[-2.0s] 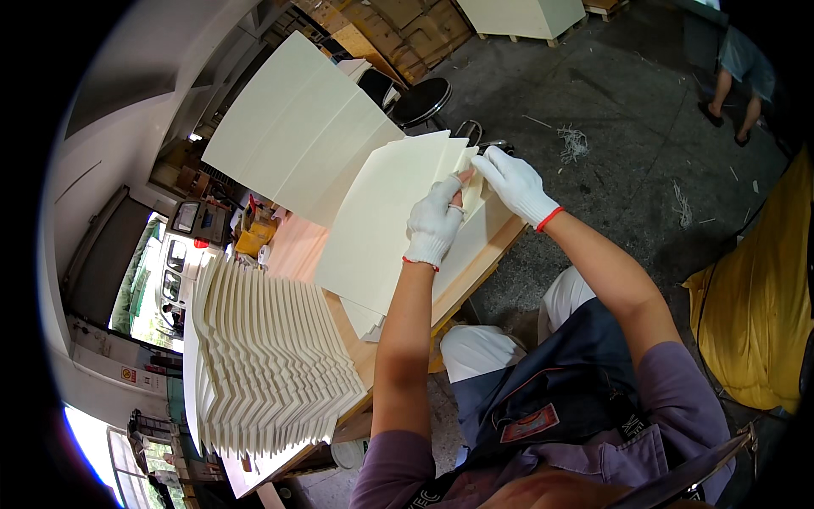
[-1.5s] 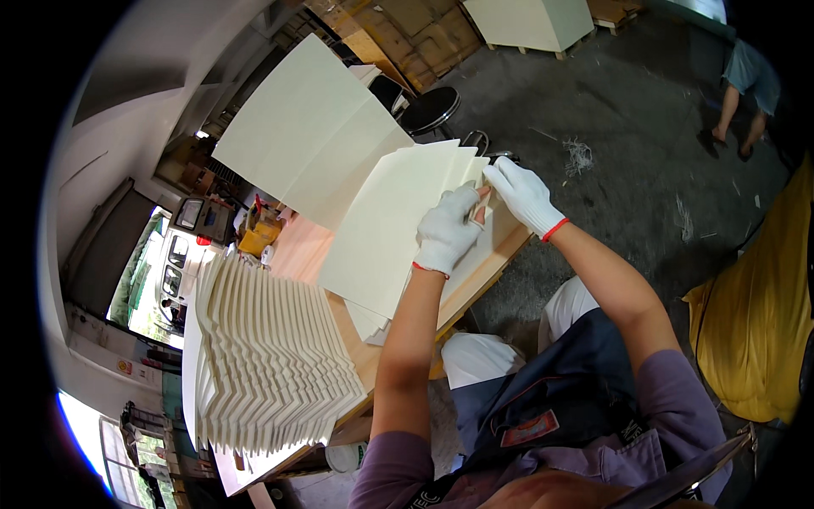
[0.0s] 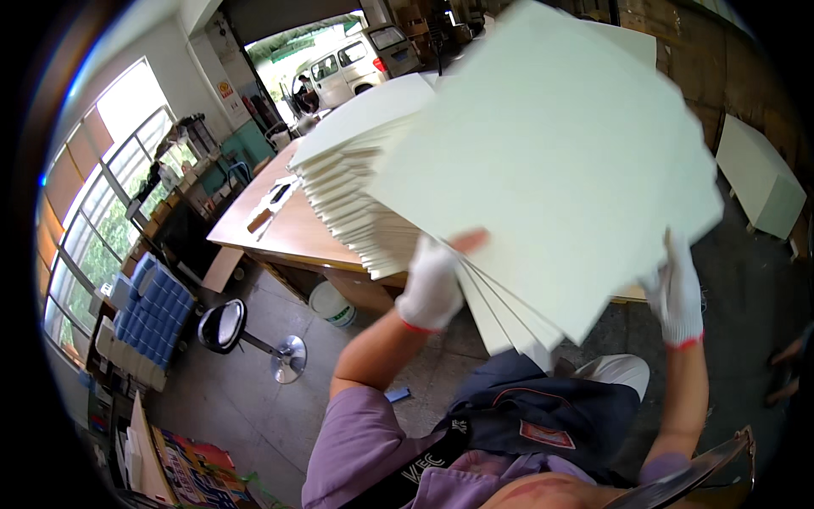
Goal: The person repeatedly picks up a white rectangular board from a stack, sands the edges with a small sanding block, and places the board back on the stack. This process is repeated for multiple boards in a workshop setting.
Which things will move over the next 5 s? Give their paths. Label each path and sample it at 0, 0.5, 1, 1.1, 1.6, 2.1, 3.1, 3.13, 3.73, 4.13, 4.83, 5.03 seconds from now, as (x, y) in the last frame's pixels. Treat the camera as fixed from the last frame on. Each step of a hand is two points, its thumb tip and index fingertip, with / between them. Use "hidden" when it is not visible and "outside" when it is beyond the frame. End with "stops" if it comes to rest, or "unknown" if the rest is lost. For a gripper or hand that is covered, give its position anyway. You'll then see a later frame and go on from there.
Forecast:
fanned bundle of white sheets: (553, 172) (355, 61) (358, 98) (357, 99) (369, 101) stops
left hand: (468, 230)/(479, 218) (326, 85)/(325, 83) (342, 104)/(339, 102) (341, 104)/(338, 103) (330, 137)/(344, 131) (537, 242)/(535, 211) (650, 248)/(657, 237) (649, 249)/(657, 237) (653, 250)/(660, 236) (652, 239)/(662, 230) (653, 239)/(662, 234) (653, 251)/(657, 242)
right hand: (674, 236)/(650, 219) (592, 257)/(568, 256) (609, 266)/(591, 265) (609, 268)/(591, 267) (627, 297)/(612, 299) (688, 269)/(692, 273) (684, 233)/(677, 243) (684, 233)/(677, 243) (679, 237)/(677, 238) stops

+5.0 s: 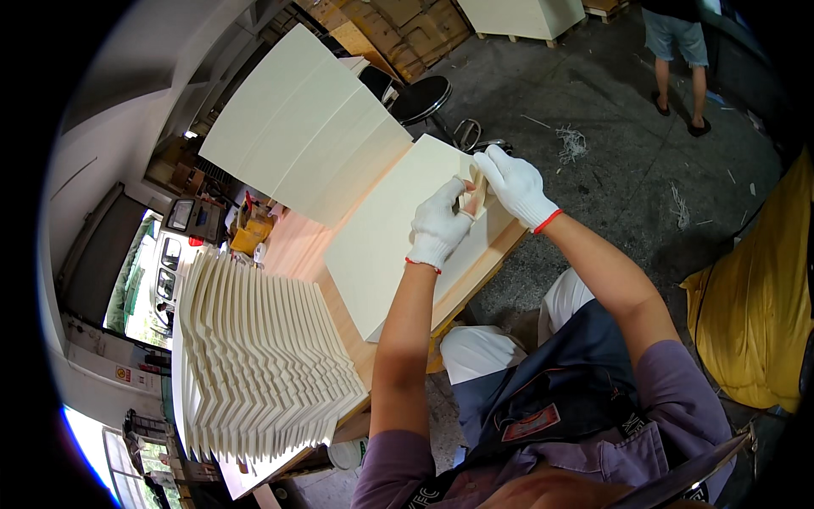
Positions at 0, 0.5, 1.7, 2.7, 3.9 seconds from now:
right hand: (479, 164)/(484, 164) (480, 164)/(484, 163) (483, 161)/(485, 164) (483, 165)/(487, 167) (497, 156)/(502, 167)

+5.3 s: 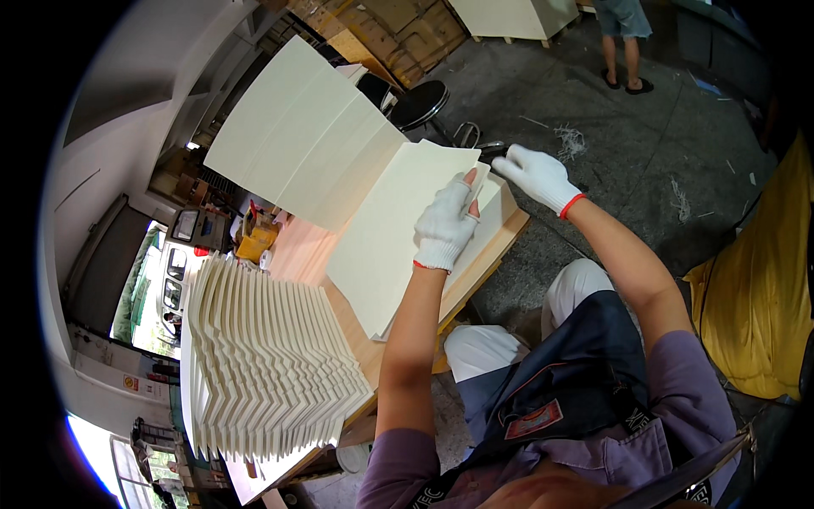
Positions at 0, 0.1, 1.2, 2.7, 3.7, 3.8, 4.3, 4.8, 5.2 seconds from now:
right hand: (497, 161)/(513, 171) (493, 179)/(512, 179) (484, 165)/(487, 168) (486, 164)/(494, 171) (482, 164)/(483, 169) (485, 164)/(484, 168) (485, 164)/(487, 169) (487, 164)/(489, 169) (487, 165)/(495, 172)

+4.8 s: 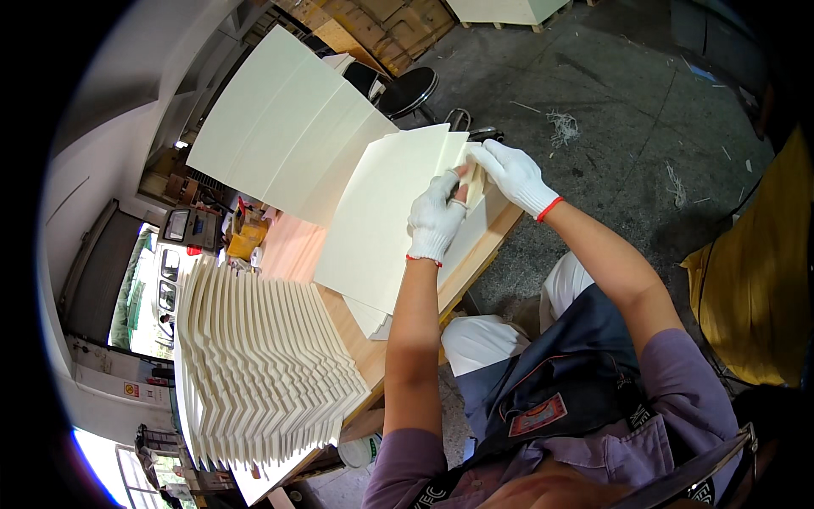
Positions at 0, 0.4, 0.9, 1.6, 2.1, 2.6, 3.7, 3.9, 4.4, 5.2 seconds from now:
fanned bundle of white sheets: (383, 220) (388, 220) (387, 219) (389, 222) (411, 216) (454, 272) (171, 356) stops
left hand: (465, 190)/(464, 173) (473, 193)/(469, 175) (472, 193)/(469, 176) (454, 204)/(446, 182) (393, 327)/(413, 301) (441, 361)/(428, 341) (167, 381)/(166, 375) (166, 382)/(165, 376) (165, 393)/(173, 385) (454, 209)/(452, 189)
right hand: (479, 153)/(481, 157) (479, 153)/(487, 160) (479, 152)/(488, 161) (452, 170)/(445, 178) (465, 202)/(458, 193) (561, 241)/(546, 228) (452, 301)/(432, 311) (456, 301)/(436, 311) (467, 300)/(449, 311) (507, 162)/(513, 165)

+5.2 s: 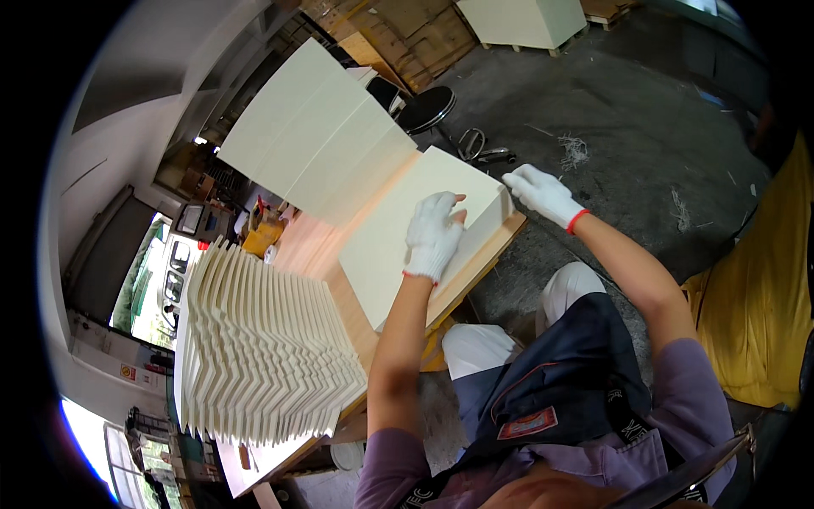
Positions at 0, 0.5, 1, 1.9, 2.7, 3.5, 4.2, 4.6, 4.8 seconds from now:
left hand: (459, 218)/(458, 200) (460, 206)/(464, 193) (472, 211)/(466, 191) (471, 210)/(467, 193) (462, 200)/(467, 187) (472, 213)/(474, 186) (472, 209)/(470, 193) (471, 204)/(468, 185) (476, 211)/(473, 193)
right hand: (508, 178)/(515, 182) (468, 178)/(484, 181) (481, 171)/(483, 176) (484, 178)/(480, 177) (484, 179)/(480, 176) (492, 180)/(508, 182) (482, 172)/(484, 178) stops

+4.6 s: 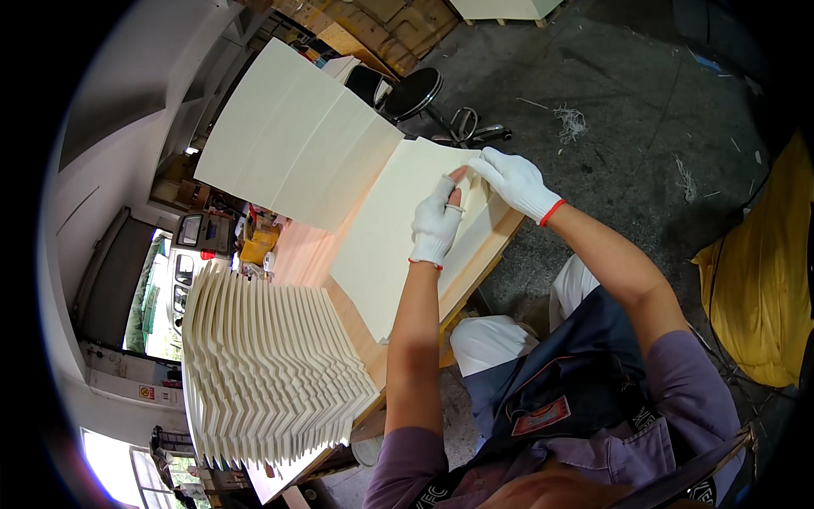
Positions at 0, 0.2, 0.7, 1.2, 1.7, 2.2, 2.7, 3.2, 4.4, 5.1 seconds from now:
right hand: (478, 162)/(482, 167) (479, 163)/(482, 166) (479, 163)/(486, 166) (478, 163)/(487, 168) (481, 162)/(491, 167) (486, 184)/(498, 172) (480, 164)/(479, 166) (480, 167)/(481, 166) (480, 166)/(490, 170) (492, 177)/(507, 175)

